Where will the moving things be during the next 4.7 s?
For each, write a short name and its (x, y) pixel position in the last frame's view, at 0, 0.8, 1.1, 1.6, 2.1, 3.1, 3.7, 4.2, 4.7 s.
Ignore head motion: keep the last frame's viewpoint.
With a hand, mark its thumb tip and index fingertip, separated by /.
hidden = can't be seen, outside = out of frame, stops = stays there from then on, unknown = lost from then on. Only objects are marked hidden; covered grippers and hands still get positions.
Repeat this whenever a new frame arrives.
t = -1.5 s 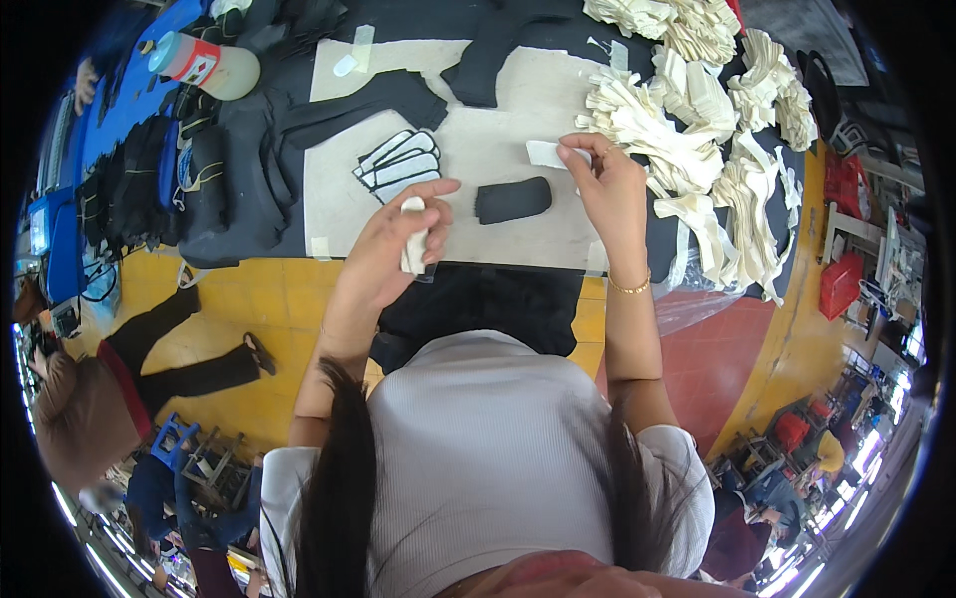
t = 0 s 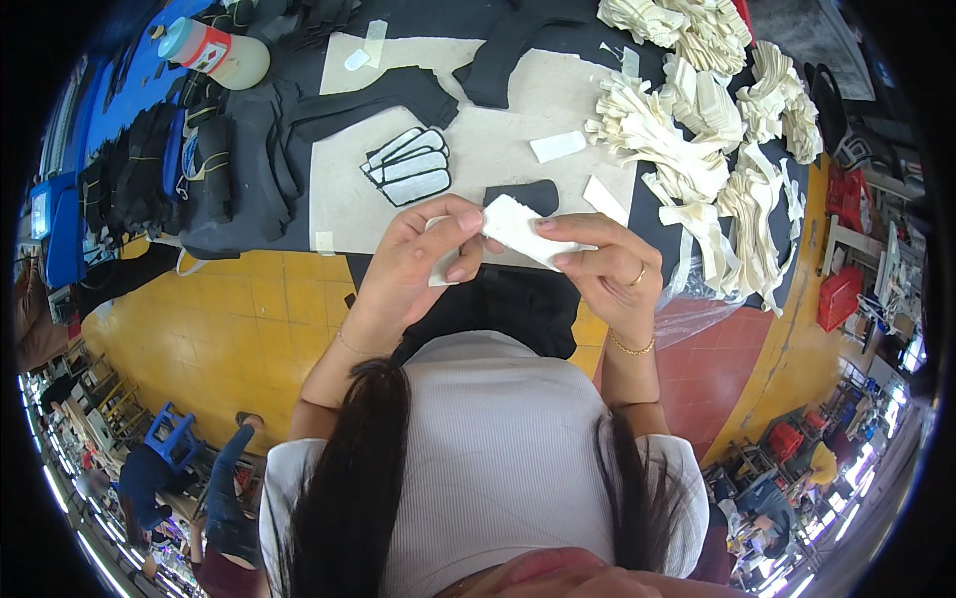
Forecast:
white adhesive strip: (523, 232) (501, 239) (507, 237) (549, 208) (587, 167) stops
white adhesive strip: hidden hidden hidden (489, 224) (492, 219) (525, 115) stops
white adhesive strip: (605, 200) (605, 200) (605, 200) (605, 200) (605, 200) (605, 200) (602, 213) (540, 245) (617, 218)
white adhesive strip: hidden hidden hidden hidden hidden hidden hidden (530, 241) (520, 222)
small bunch of white strips: (442, 266) (453, 246) (458, 255) hidden hidden (443, 240) (471, 224) (475, 236) (443, 218)
left hand: (463, 212)/(488, 228) (492, 246)/(496, 257) (500, 249)/(501, 258) (450, 221)/(445, 240) (439, 217)/(438, 238) (422, 207)/(454, 204) (502, 220)/(510, 214) (510, 233)/(521, 239) (480, 207)/(488, 215)
right hand: (547, 258)/(562, 261) (499, 279)/(510, 232) (515, 249)/(519, 231) (589, 192)/(573, 198) (625, 170)/(638, 156) (573, 113)/(587, 91) (598, 228)/(611, 213) (558, 254)/(561, 242) (625, 222)/(631, 207)

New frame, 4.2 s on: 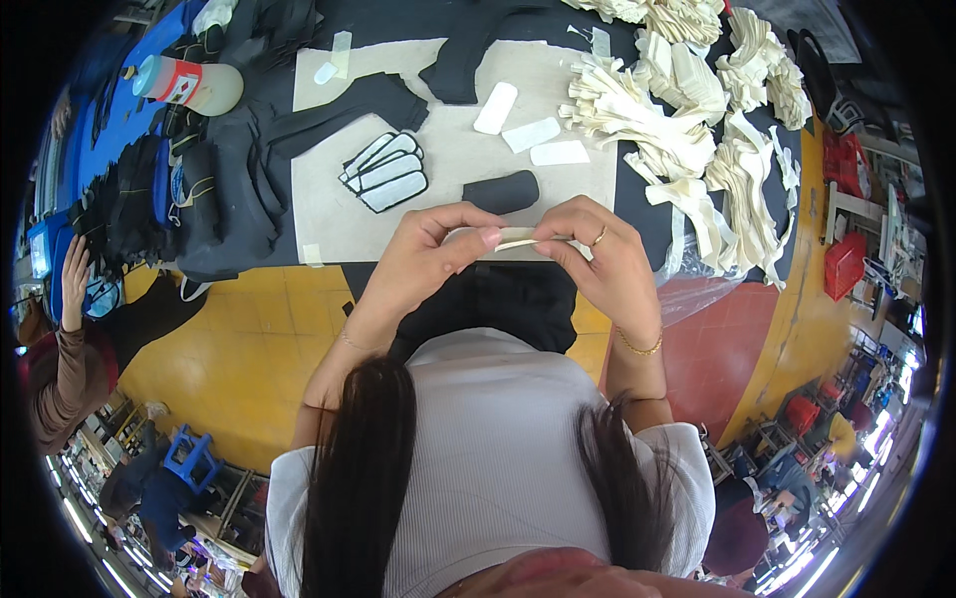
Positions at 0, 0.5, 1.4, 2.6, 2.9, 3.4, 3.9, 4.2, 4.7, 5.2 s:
white adhesive strip: (518, 238) (600, 203) (609, 202) stops
white adhesive strip: (511, 235) (498, 216) (491, 227) (513, 283) (519, 294) (537, 266) (485, 194) (488, 154) (495, 152) (481, 153)
small bunch of white strips: (456, 235) (422, 220) hidden hidden hidden hidden (414, 198) hidden hidden hidden
left hand: (489, 228)/(502, 233) (457, 205)/(467, 212) (479, 230)/(492, 211) (488, 259)/(503, 236) (473, 271)/(494, 262) (482, 284)/(492, 285) (454, 191)/(452, 173) (459, 160)/(457, 146) (500, 170)/(496, 143) (553, 162)/(557, 153)
right hand: (540, 245)/(541, 232) (610, 205)/(615, 190) (514, 232)/(512, 218) (506, 251)/(510, 246) (504, 259)/(507, 259) (597, 230)/(600, 230) (704, 298)/(703, 296) (663, 299)/(661, 303) (657, 296)/(661, 293) (660, 287)/(666, 282)

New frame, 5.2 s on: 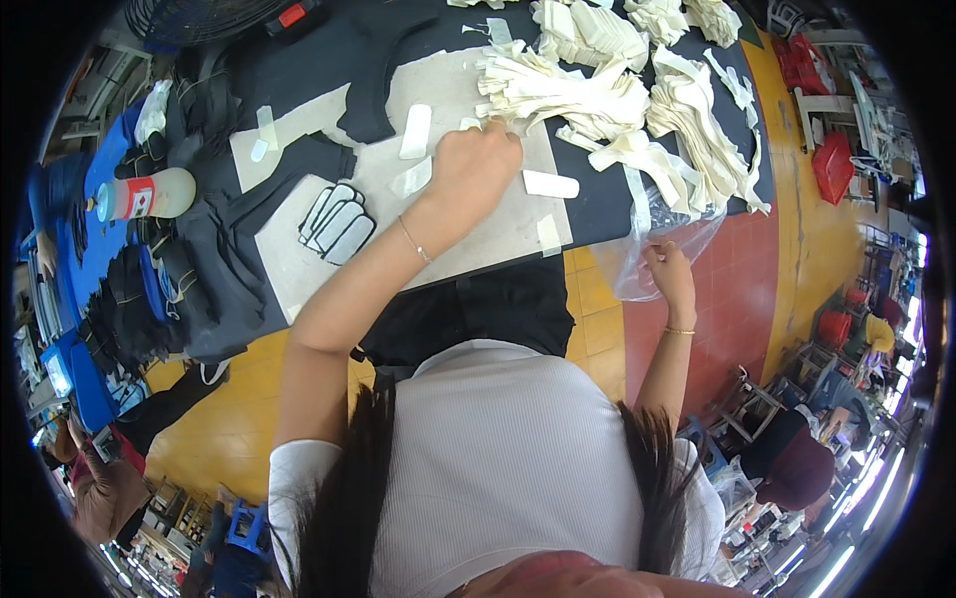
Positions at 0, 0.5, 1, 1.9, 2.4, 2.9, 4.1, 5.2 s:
white adhesive strip: (501, 146) (510, 140) (469, 184) (450, 207) (443, 206) (429, 230) (410, 218) (451, 228)
small bunch of white strips: hidden hidden (402, 188) (414, 242) (387, 246) hidden hidden (404, 298)
left hand: (493, 161)/(493, 152) (498, 119)/(503, 119) (442, 164)/(449, 166) (448, 223)/(443, 183) (434, 225)/(433, 209) (435, 239)/(429, 219) (394, 210)/(407, 214) (428, 278)/(424, 268)
right hand: (644, 247)/(651, 241) (588, 181)/(599, 161) (478, 183)/(488, 155) (462, 199)/(465, 180) (467, 219)/(459, 198) (449, 233)/(456, 200) (567, 243)/(571, 236) (464, 210)/(468, 211)

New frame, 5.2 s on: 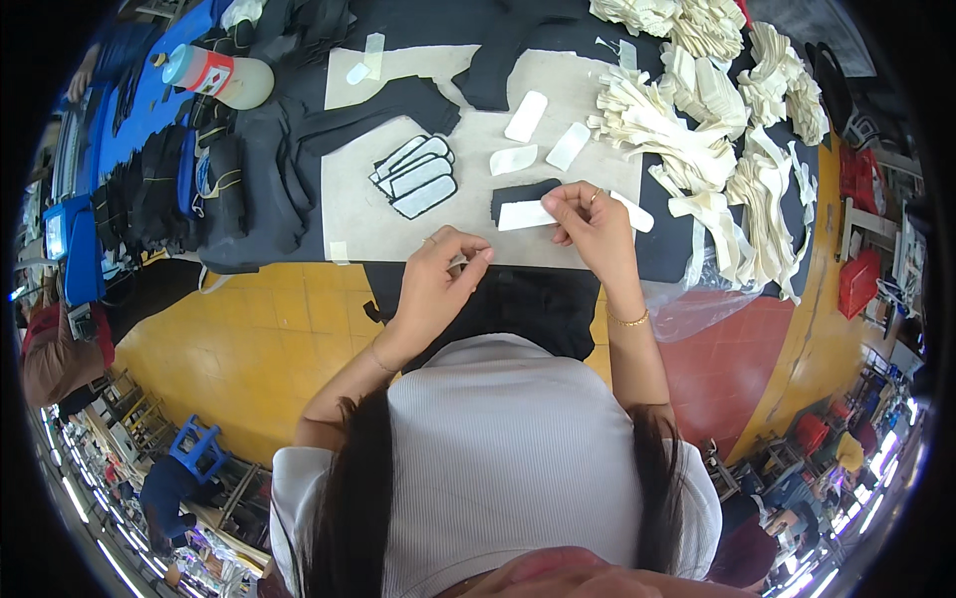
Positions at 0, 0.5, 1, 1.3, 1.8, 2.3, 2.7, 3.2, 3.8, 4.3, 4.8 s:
white adhesive strip: (526, 214) (527, 204) (529, 203) (529, 202) (534, 202) (529, 202) (529, 202) (535, 221) (586, 242) (558, 253) hidden
small bunch of white strips: (457, 265) (483, 262) (501, 264) hidden hidden hidden hidden hidden hidden hidden hidden
left hand: (488, 253)/(486, 243) (469, 261)/(498, 225) (491, 255)/(514, 221) (493, 252)/(518, 218) (504, 225)/(517, 193) (520, 217)/(510, 189) (521, 217)/(510, 189) (519, 219)/(513, 189) (519, 217)/(508, 197) (502, 217)/(485, 205) (497, 238)/(493, 205)
right hand: (544, 201)/(545, 203) (543, 189)/(545, 192) (542, 191)/(548, 192) (544, 197)/(558, 185) (556, 201)/(566, 185) (548, 203)/(563, 189) (549, 202)/(564, 196) (544, 237)/(554, 233) (587, 237)/(590, 195) (556, 246)/(551, 188) (561, 223)/(556, 214)

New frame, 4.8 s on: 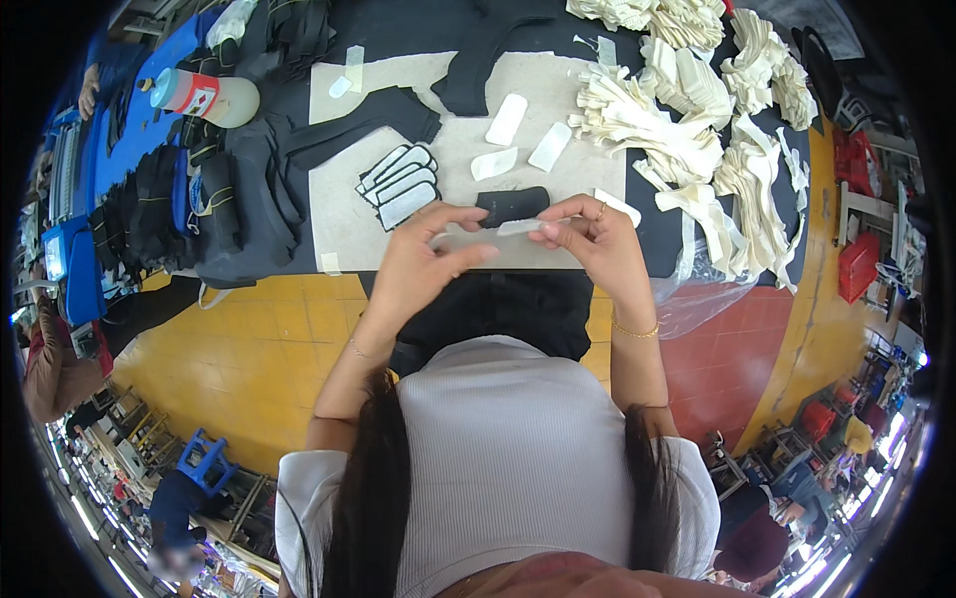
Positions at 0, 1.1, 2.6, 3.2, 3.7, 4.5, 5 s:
white adhesive strip: hidden (471, 194) (503, 241) (471, 215) (491, 245) (522, 214) (515, 210)
small bunch of white strips: hidden (408, 224) (464, 264) (469, 266) (472, 268) (473, 278) hidden
left hand: (483, 248)/(478, 215) (451, 208)/(453, 192) (498, 246)/(508, 220) (436, 197)/(443, 202) (482, 246)/(493, 238) (503, 269)/(505, 254) (481, 252)/(491, 224)
right hand: (547, 229)/(541, 220) (544, 212)/(551, 171) (515, 243)/(514, 237) (542, 330)/(547, 327) (671, 309)/(679, 289) (537, 199)/(543, 207) (528, 197)/(535, 204)

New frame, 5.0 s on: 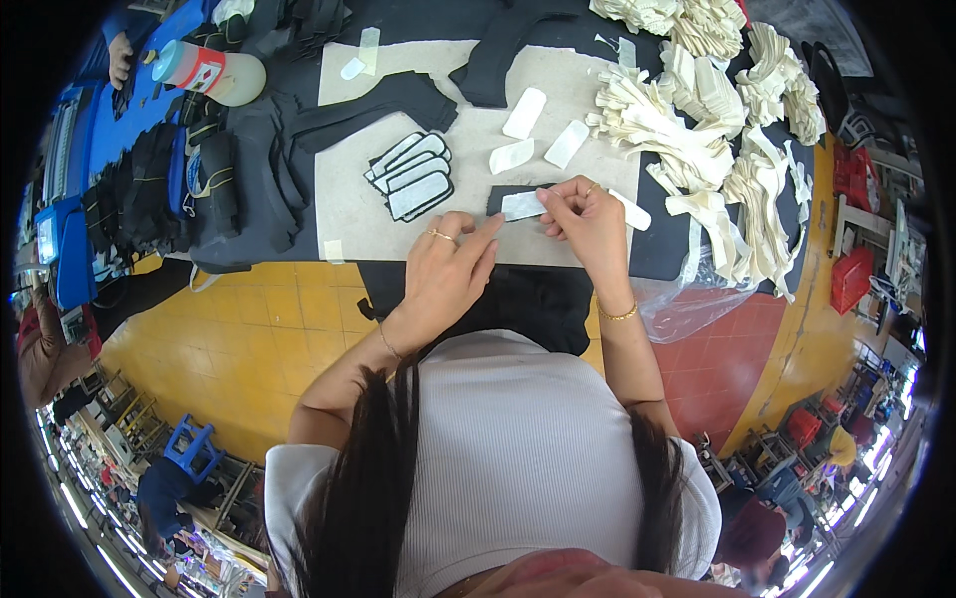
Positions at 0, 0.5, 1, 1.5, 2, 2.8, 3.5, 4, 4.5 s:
white adhesive strip: (566, 144) (566, 144) (566, 144) (566, 144) (566, 171) (523, 205) (526, 205) stops
white adhesive strip: (524, 205) (523, 205) (531, 201) (538, 202) (425, 187) stops
black rounded fabric piece: (523, 203) (523, 203) (530, 201) (537, 202) (425, 190) stops
left hand: (490, 246)/(502, 218) (494, 243)/(507, 212) (511, 224)/(510, 204) (516, 218)/(515, 194) (405, 189)/(397, 172) (499, 256)/(511, 219) (501, 252)/(508, 217) (501, 244)/(509, 216) (519, 220)/(516, 193)
right hand: (539, 192)/(546, 200) (537, 192)/(544, 201) (565, 188)/(585, 186) (585, 170)/(587, 144) (587, 166)/(592, 161) (544, 196)/(551, 194) (544, 198)/(554, 197) (559, 184)/(565, 175) (526, 147)/(541, 146)

